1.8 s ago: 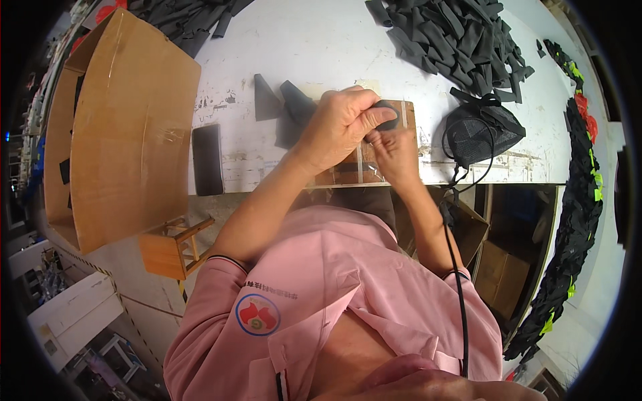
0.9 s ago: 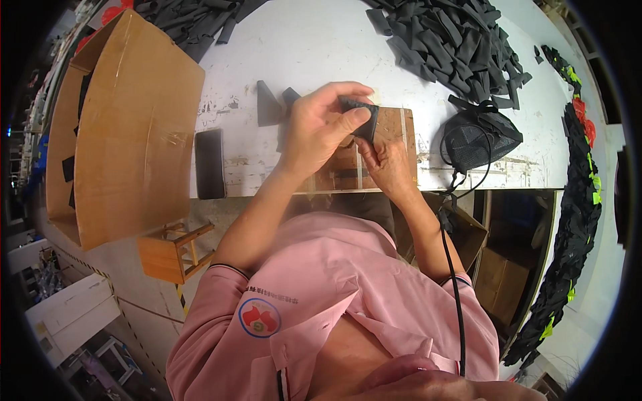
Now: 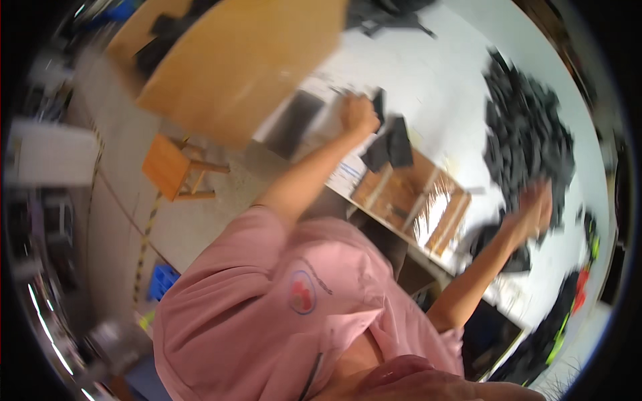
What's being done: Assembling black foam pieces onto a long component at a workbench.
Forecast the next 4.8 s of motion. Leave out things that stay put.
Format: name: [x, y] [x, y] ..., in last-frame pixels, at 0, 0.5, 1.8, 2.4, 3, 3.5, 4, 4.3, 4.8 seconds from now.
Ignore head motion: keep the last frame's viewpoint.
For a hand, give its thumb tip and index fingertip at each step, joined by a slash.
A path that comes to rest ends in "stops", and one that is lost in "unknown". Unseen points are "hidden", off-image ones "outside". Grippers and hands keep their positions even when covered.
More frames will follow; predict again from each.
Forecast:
dark gray fabric piece: [377, 106] [397, 156] [359, 163] [352, 165] [356, 168] [358, 171] [364, 158] [361, 161] [357, 159]
left hand: [370, 113]/[362, 106] [390, 155]/[392, 139] [360, 159]/[342, 153] [353, 154]/[345, 162] [360, 156]/[356, 156] [364, 166]/[361, 165] [354, 165]/[353, 158] [361, 159]/[357, 151] [350, 152]/[350, 145]
right hand: [542, 188]/[532, 185] [413, 160]/[407, 151] [369, 155]/[375, 145] [356, 161]/[369, 167] [360, 162]/[370, 165] [377, 162]/[377, 159] [377, 158]/[378, 156] [376, 160]/[380, 152] [375, 153]/[363, 156]

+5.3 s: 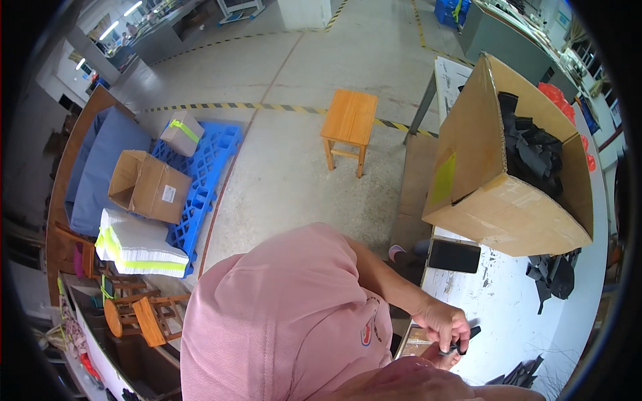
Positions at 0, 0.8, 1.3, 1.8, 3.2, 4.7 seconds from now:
dark gray fabric piece: [454, 346] outside [454, 394] [457, 386] [454, 385] [461, 389]
left hand: [444, 351]/[457, 352] outside [461, 387]/[465, 388] [471, 378]/[471, 382] [452, 392]/[455, 393] [476, 364]/[474, 366]
right hand: [461, 340]/[460, 333] outside [456, 400]/[447, 394] [460, 393]/[450, 390] [439, 383]/[432, 388] [448, 393]/[438, 392]

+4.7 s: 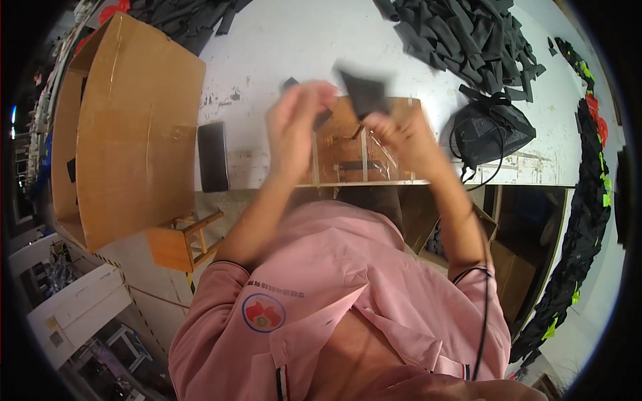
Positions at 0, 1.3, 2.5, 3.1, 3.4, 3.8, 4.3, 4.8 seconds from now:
dark gray fabric piece: hidden [337, 190] [345, 215] [346, 152] [353, 154] [353, 144] [358, 145] [368, 106]
left hand: [312, 91]/[323, 85] [306, 161]/[323, 154] [327, 199]/[327, 194] [343, 163]/[341, 159] [345, 164]/[345, 147] [336, 152]/[337, 133] [351, 147]/[347, 139] [346, 93]/[371, 84]
right hand: [371, 121]/[378, 128] [339, 175]/[345, 176] [344, 204]/[343, 196] [355, 171]/[360, 167] [360, 157]/[362, 153] [361, 150]/[360, 157] [372, 142]/[371, 149] [386, 92]/[384, 114]

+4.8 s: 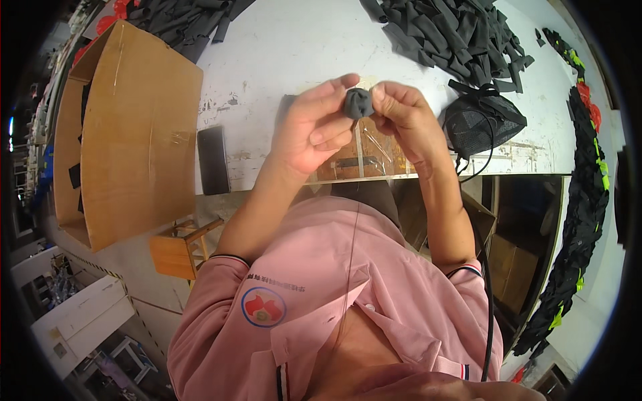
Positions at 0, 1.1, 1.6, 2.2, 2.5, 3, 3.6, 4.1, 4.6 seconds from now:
dark gray fabric piece: [358, 103] [345, 105] [369, 106] [372, 110] [346, 108] [290, 115] hidden hidden hidden
dark gray fabric piece: hidden hidden hidden hidden hidden hidden [343, 145] [351, 180] [353, 180]
left hand: [337, 92]/[359, 83] [333, 110]/[337, 100] [378, 114]/[379, 104] [373, 106]/[373, 108] [322, 91]/[334, 92] [289, 123]/[277, 117] [344, 162]/[336, 132] [352, 148]/[358, 145] [345, 172]/[344, 170]
right hand: [374, 90]/[373, 110] [352, 125]/[368, 121] [357, 128]/[363, 133] [354, 129]/[359, 132] [349, 124]/[365, 131] [429, 48]/[413, 68] [347, 144]/[343, 142] [343, 181]/[351, 177] [355, 178]/[362, 158]

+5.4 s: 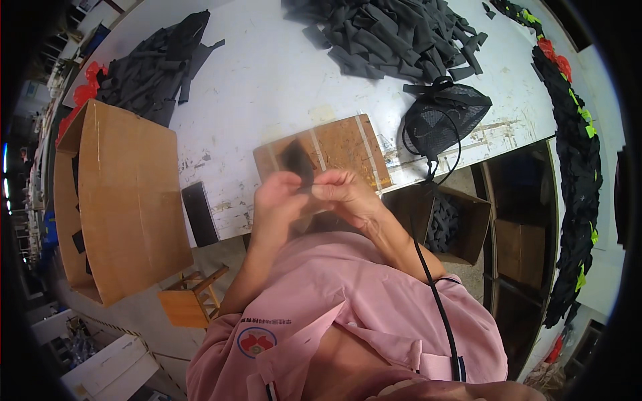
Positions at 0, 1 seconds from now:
left hand: [301, 194]/[296, 179] [280, 183]/[283, 155]
right hand: [315, 188]/[316, 188] [306, 149]/[310, 158]

